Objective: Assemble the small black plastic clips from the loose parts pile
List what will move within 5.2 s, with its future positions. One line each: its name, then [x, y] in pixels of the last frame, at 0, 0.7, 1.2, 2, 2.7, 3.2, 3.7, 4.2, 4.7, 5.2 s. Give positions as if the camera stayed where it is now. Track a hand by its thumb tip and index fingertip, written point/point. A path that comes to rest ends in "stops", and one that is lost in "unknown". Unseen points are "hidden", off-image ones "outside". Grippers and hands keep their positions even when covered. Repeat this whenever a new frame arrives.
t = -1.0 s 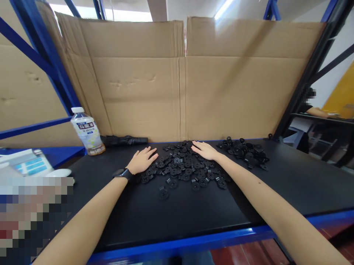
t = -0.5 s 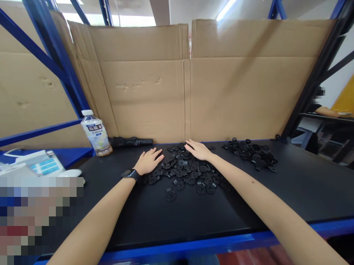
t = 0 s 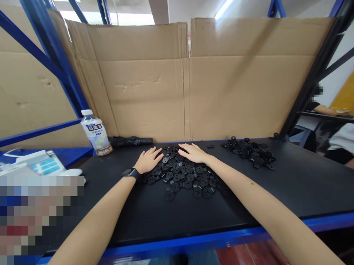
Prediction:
pile of loose black plastic parts: [184, 172] [190, 171] [191, 170] [191, 171] [189, 173] [190, 172] [188, 170] [184, 169] [184, 171] [191, 174]
right hand: [179, 151]/[178, 145] [197, 146]/[196, 143] [205, 149]/[206, 144] [206, 149]/[207, 145] [217, 152]/[211, 147] [226, 183]/[218, 159] [225, 191]/[215, 163] [207, 181]/[202, 156] [196, 149]/[196, 148] [202, 145]/[204, 144]

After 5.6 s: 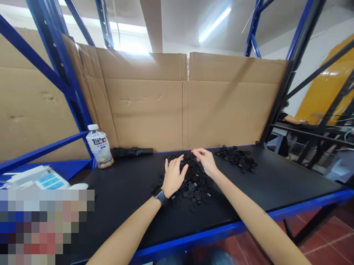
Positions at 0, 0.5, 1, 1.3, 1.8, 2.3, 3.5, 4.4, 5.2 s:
small black plastic clip: hidden hidden [187, 173] [189, 165] hidden hidden hidden hidden hidden
left hand: [186, 166]/[185, 157] [188, 164]/[190, 160] [184, 175]/[189, 170] [187, 171]/[190, 164] [185, 164]/[188, 159] [187, 163]/[191, 159] [185, 131]/[187, 133] [200, 164]/[202, 160] [201, 178]/[198, 172]
right hand: [194, 151]/[192, 153] [189, 162]/[186, 158] [189, 170]/[186, 177] [192, 166]/[187, 168] [189, 161]/[187, 160] [192, 159]/[190, 159] [186, 129]/[187, 129] [203, 164]/[204, 161] [215, 154]/[211, 152]

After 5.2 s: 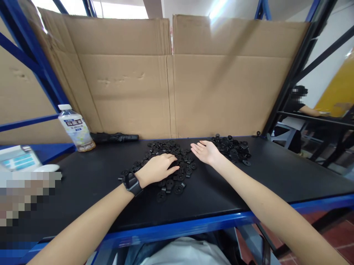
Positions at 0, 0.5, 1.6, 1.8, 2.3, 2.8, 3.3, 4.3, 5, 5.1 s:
small black plastic clip: hidden [180, 160] [179, 151] [179, 152] [181, 149] hidden hidden [184, 153] [198, 139] hidden
left hand: [178, 167]/[178, 161] [178, 166]/[178, 161] [175, 153]/[181, 148] [175, 156]/[179, 150] [175, 159]/[181, 152] [175, 158]/[183, 152] [176, 157]/[182, 150] [179, 154]/[182, 148] [178, 156]/[178, 152] [175, 163]/[173, 159]
right hand: [200, 142]/[197, 140] [183, 159]/[189, 155] [177, 154]/[175, 155] [176, 157]/[172, 156] [178, 155]/[172, 154] [180, 155]/[173, 154] [179, 152]/[174, 153] [182, 153]/[178, 152] [200, 143]/[195, 140] [205, 143]/[199, 139]

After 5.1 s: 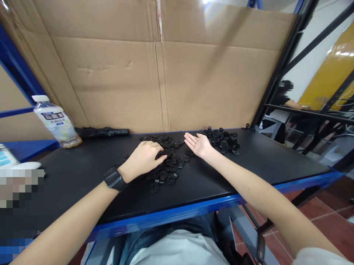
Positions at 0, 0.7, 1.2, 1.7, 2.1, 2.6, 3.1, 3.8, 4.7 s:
left hand: [167, 155]/[164, 152] [167, 150]/[167, 148] [169, 146]/[174, 142] [168, 147]/[174, 143] [170, 151]/[177, 147] [168, 153]/[175, 148] [170, 153]/[175, 149] [175, 158]/[177, 149] [175, 163]/[175, 149]
right hand: [196, 136]/[190, 132] [173, 143]/[172, 150] [171, 145]/[166, 152] [171, 148]/[168, 155] [171, 148]/[169, 155] [172, 149]/[166, 158] [173, 150]/[172, 156] [194, 132]/[190, 130] [188, 148]/[189, 146]

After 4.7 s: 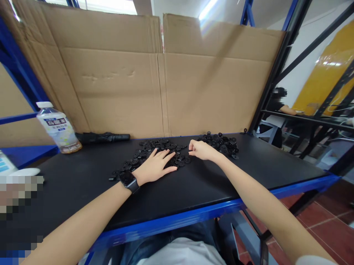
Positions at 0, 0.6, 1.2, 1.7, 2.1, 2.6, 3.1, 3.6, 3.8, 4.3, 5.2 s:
small black plastic clip: hidden hidden hidden hidden hidden hidden [170, 160] [167, 154] [168, 153] [170, 154] [174, 156]
left hand: [176, 168]/[176, 153] [170, 154]/[175, 144] [171, 157]/[178, 149] [174, 159]/[178, 155] [167, 152]/[174, 145] [172, 160]/[175, 155] [170, 164]/[173, 161] [167, 155]/[170, 154] [168, 152]/[172, 151] [173, 159]/[181, 150] [171, 158]/[176, 152]
right hand: [189, 153]/[189, 151] [173, 150]/[173, 152] [174, 157]/[169, 158] [176, 155]/[174, 155] [175, 155]/[173, 153] [198, 136]/[192, 134] [188, 143]/[183, 140] [175, 155]/[172, 158] [171, 158]/[169, 163] [177, 154]/[173, 161] [173, 160]/[171, 164]

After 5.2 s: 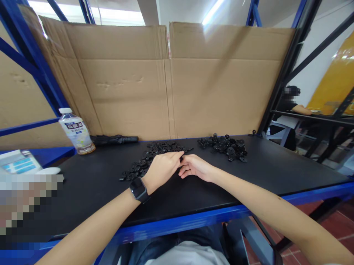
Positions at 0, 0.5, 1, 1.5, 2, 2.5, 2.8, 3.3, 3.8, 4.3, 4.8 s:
left hand: [178, 159]/[183, 154] [185, 169]/[187, 161] [190, 171]/[190, 168] [184, 172]/[183, 165] [187, 172]/[190, 169] [190, 175]/[194, 171] [184, 162]/[188, 156] [180, 160]/[188, 155] [181, 166]/[183, 166] [182, 168]/[182, 169] [178, 160]/[183, 154]
right hand: [181, 162]/[178, 166] [203, 139]/[200, 137] [190, 149]/[186, 147] [188, 149]/[184, 149] [188, 150]/[184, 149] [189, 148]/[186, 148] [190, 147]/[188, 147] [183, 159]/[180, 166] [184, 162]/[180, 169] [184, 163]/[183, 167] [182, 160]/[181, 162]

